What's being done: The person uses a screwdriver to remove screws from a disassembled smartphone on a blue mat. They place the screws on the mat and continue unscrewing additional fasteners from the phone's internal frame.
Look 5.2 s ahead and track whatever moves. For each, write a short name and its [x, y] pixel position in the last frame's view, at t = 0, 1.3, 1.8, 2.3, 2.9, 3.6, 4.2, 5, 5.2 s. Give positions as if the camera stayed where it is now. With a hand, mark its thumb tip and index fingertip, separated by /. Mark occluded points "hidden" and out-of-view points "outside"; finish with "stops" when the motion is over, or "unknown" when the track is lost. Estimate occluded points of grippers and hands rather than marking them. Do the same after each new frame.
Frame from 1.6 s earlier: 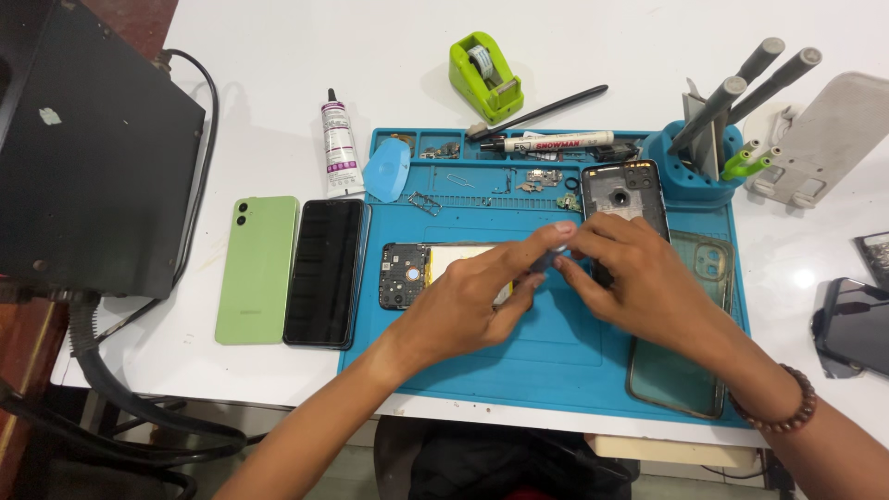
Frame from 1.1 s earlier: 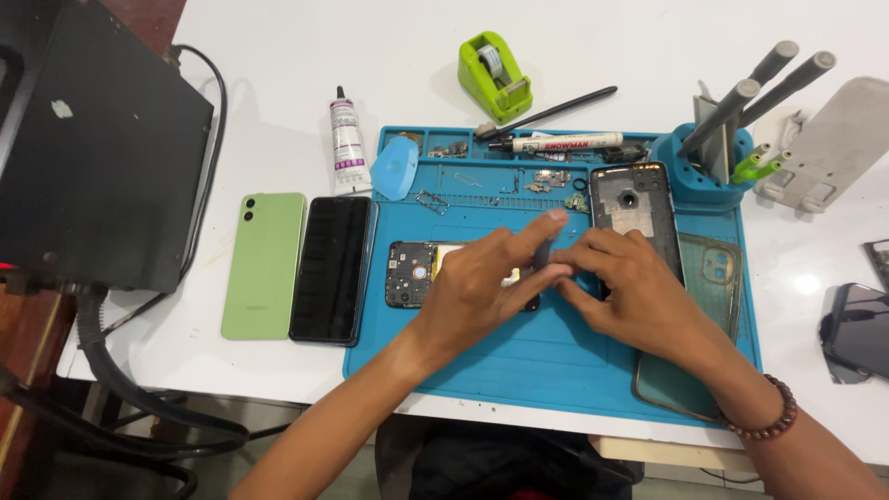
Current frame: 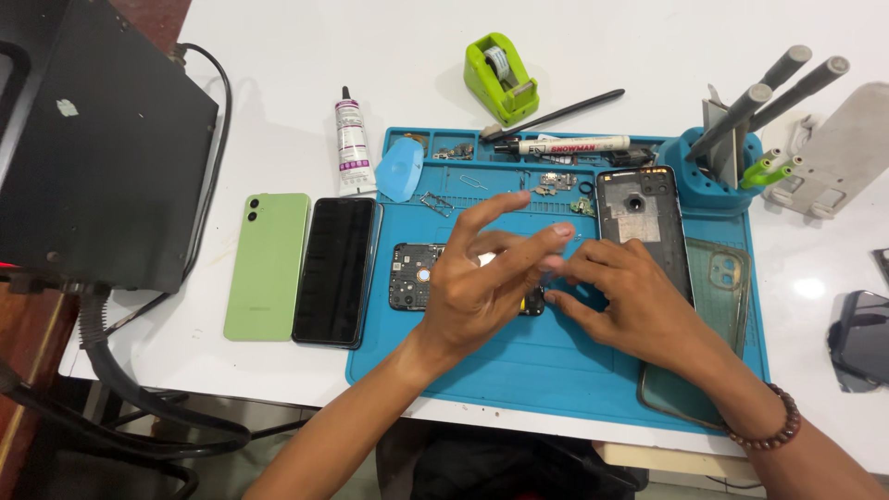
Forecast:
blue-gray precision screwdriver: [550, 260] [524, 252] [536, 260] [542, 279] [543, 278] [529, 266] [531, 264] [558, 285] [547, 280]
left hand: [548, 264]/[564, 234] [540, 283]/[526, 204] [541, 298]/[546, 224] [546, 312]/[549, 260] [546, 288]/[552, 255] [539, 303]/[534, 225] [545, 302]/[534, 224] [560, 314]/[563, 269] [545, 293]/[554, 261]
right hand: [557, 303]/[559, 277] [559, 299]/[551, 278] [559, 307]/[551, 283] [554, 316]/[548, 292] [545, 330]/[536, 289] [544, 326]/[541, 300] [566, 291]/[550, 256] [558, 329]/[550, 293] [553, 331]/[551, 298]

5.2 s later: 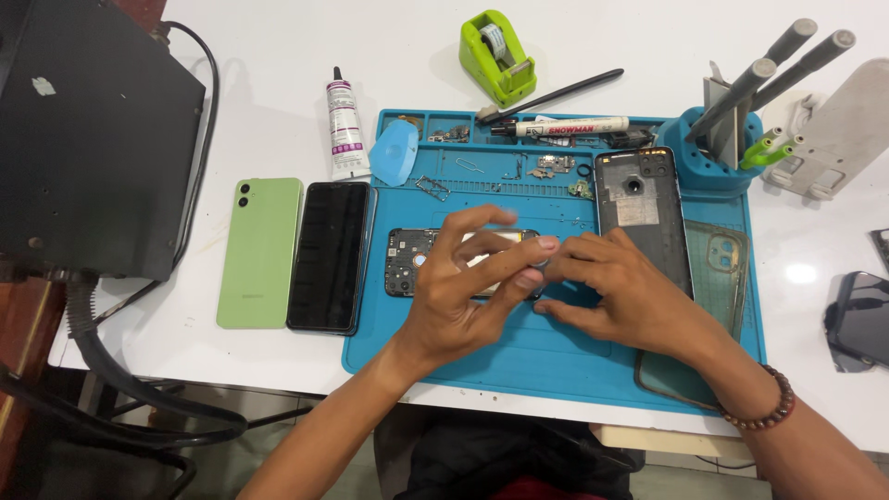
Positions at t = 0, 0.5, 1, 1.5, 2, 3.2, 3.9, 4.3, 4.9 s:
blue-gray precision screwdriver: [540, 264] [545, 276] [545, 270] [527, 256] [470, 219] [482, 189] [473, 190] [465, 189] [465, 188]
left hand: [538, 277]/[547, 245] [547, 286]/[556, 256] [544, 278]/[552, 253] [536, 290]/[531, 223] [495, 246]/[434, 169] [505, 211]/[452, 137] [500, 207]/[441, 141] [490, 201]/[425, 140] [494, 207]/[427, 142]
right hand: [547, 316]/[545, 284] [547, 315]/[538, 283] [546, 307]/[541, 284] [545, 303]/[545, 289] [575, 243]/[567, 220] [532, 317]/[535, 236] stops

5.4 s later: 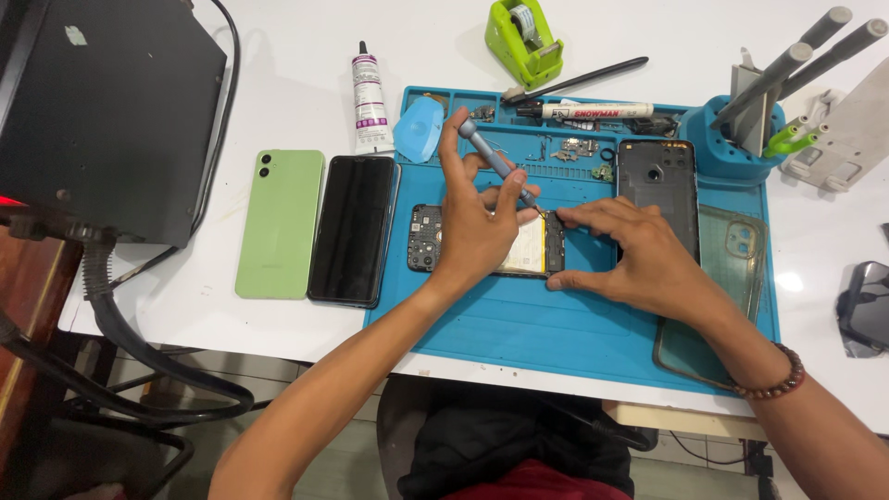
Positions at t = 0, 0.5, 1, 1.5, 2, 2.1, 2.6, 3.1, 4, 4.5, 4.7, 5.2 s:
blue-gray precision screwdriver: [497, 162] [494, 162] [497, 164] [496, 165] [492, 166] [515, 180] [504, 172] [506, 202] [507, 176] [507, 181] [499, 182] [486, 203]
left hand: [522, 178]/[462, 112] [523, 175]/[459, 114] [525, 176]/[462, 112] [524, 176]/[460, 116] [524, 177]/[461, 124] [540, 186]/[477, 135] [532, 188]/[470, 117] [531, 224]/[481, 148] [533, 190]/[494, 140] [536, 196]/[499, 149] [530, 197]/[488, 136] [515, 212]/[505, 194]

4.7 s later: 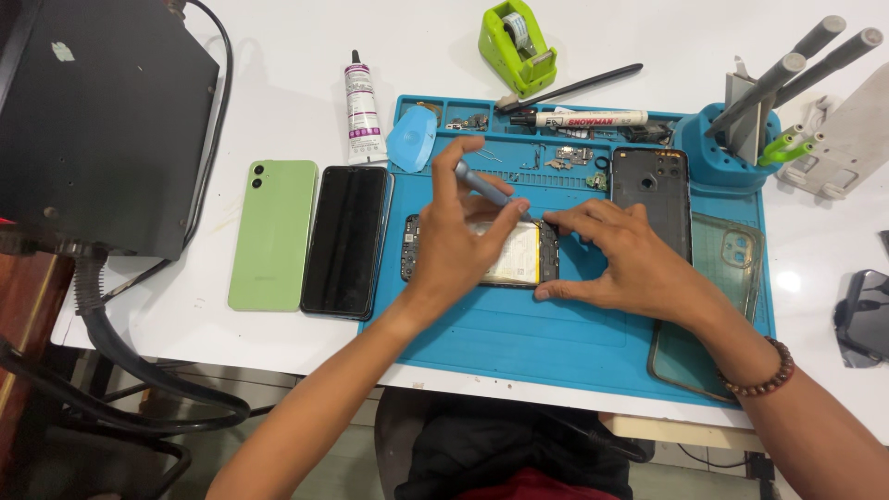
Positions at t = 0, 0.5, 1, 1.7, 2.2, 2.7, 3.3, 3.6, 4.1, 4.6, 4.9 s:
blue-gray precision screwdriver: [490, 192] [477, 213] [477, 210] [480, 208] [478, 214] [480, 221] [477, 224] [476, 225] [476, 225] [481, 222] [479, 210]
small black speaker module: [549, 254] [549, 254] [549, 254] [549, 254] [549, 254] [549, 254] [551, 257] [550, 255] [550, 256] [567, 251] [571, 260]
left hand: [521, 207]/[478, 146] [507, 222]/[497, 204] [480, 229]/[506, 210] [523, 228]/[506, 214] [523, 236]/[505, 222] [522, 234]/[499, 229] [523, 235]/[498, 235] [522, 236]/[498, 235] [522, 235]/[498, 231] [520, 230]/[498, 222] [507, 214]/[489, 210]
right hand: [544, 306]/[544, 223] [543, 309]/[545, 225] [542, 308]/[545, 224] [540, 307]/[544, 225] [542, 311]/[543, 226] [542, 311]/[544, 226] [541, 309]/[542, 227] [540, 309]/[542, 228] [541, 310]/[536, 227] [544, 304]/[553, 230] [580, 257]/[575, 242]

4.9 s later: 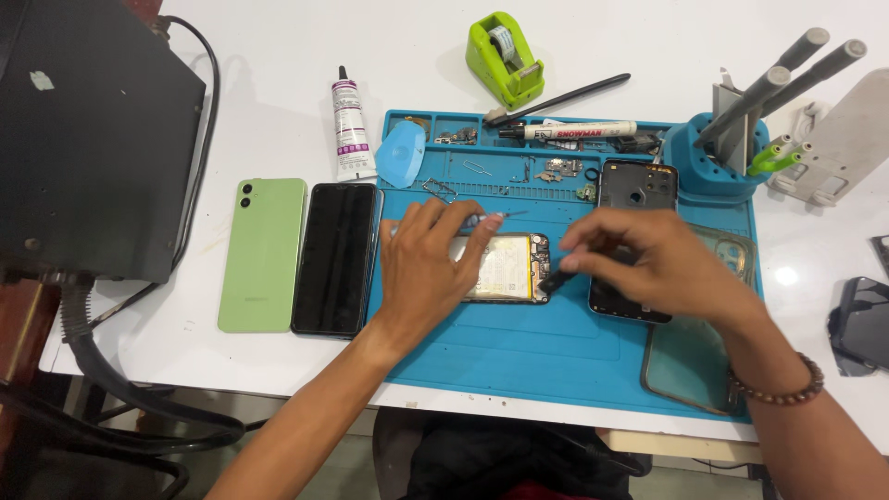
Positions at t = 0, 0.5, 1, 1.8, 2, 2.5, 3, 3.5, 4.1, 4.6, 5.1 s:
blue-gray precision screwdriver: [469, 221] [466, 196] [412, 218] [406, 126] [429, 135] [476, 172] [468, 171] [503, 221] [486, 219] [487, 198] [524, 200]
opened smartphone with exposed battery: [469, 267] [470, 269] [471, 268] [512, 205] [525, 208] [544, 199] [537, 207] [504, 287] [487, 292] [487, 291] [483, 278]
small black speaker module: [561, 274] [556, 205] [562, 192] stops
black phone back cover: [635, 240] [635, 240] [635, 240] [635, 240] [635, 240] [635, 240] [635, 240] [635, 240] [649, 246] [655, 236] [655, 236]
left hand: [497, 224]/[479, 220] [493, 219]/[455, 224] [438, 245]/[400, 246] [494, 152]/[435, 131] [506, 156]/[456, 144] [538, 202]/[495, 194] [520, 199]/[485, 192] [506, 287]/[484, 244] [489, 293]/[462, 246] [486, 220]/[498, 203] [528, 200]/[503, 149]
right hand: [572, 265]/[568, 250] [571, 213]/[572, 199] [531, 317]/[535, 228] [569, 278]/[540, 251] [567, 282]/[535, 249] [560, 280]/[537, 235] [559, 300]/[534, 244] [562, 329]/[551, 243] [594, 257]/[588, 243] [551, 346]/[547, 253] [566, 248]/[562, 227]

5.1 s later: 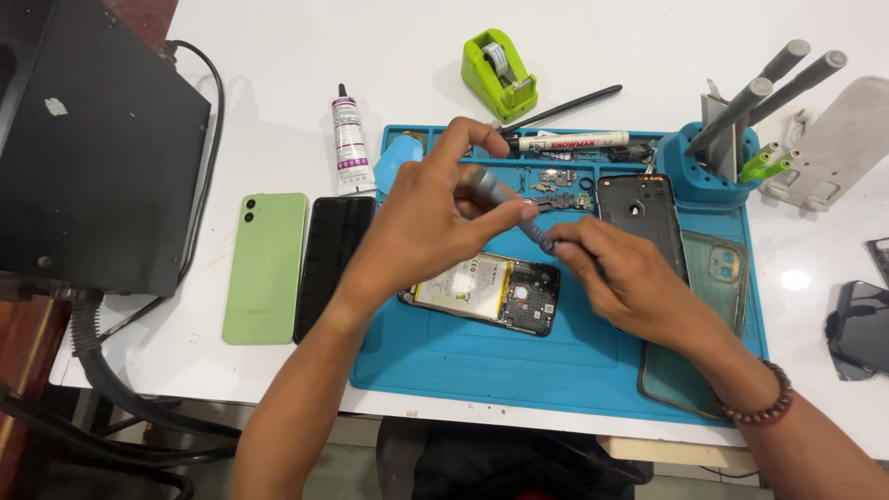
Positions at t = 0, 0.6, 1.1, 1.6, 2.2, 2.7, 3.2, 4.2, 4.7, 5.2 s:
blue-gray precision screwdriver: [518, 212] [499, 204] [514, 214] [532, 236] [524, 238] [516, 235] [521, 230] [524, 217] [511, 211] [521, 221]
left hand: [521, 214]/[496, 164] [517, 224]/[496, 146] [535, 245]/[527, 174] [547, 277]/[546, 212] [530, 238]/[539, 204] [523, 227]/[529, 192] [518, 260]/[535, 190] [529, 254]/[533, 170] [531, 244]/[498, 159] [542, 258]/[516, 169]
right hand: [560, 259]/[556, 238] [539, 346]/[535, 260] [545, 351]/[532, 262] [545, 353]/[531, 258] [539, 352]/[531, 266] [493, 336]/[485, 318] [476, 346]/[477, 326] [551, 279]/[548, 252] [562, 282]/[556, 250] [547, 351]/[553, 264]

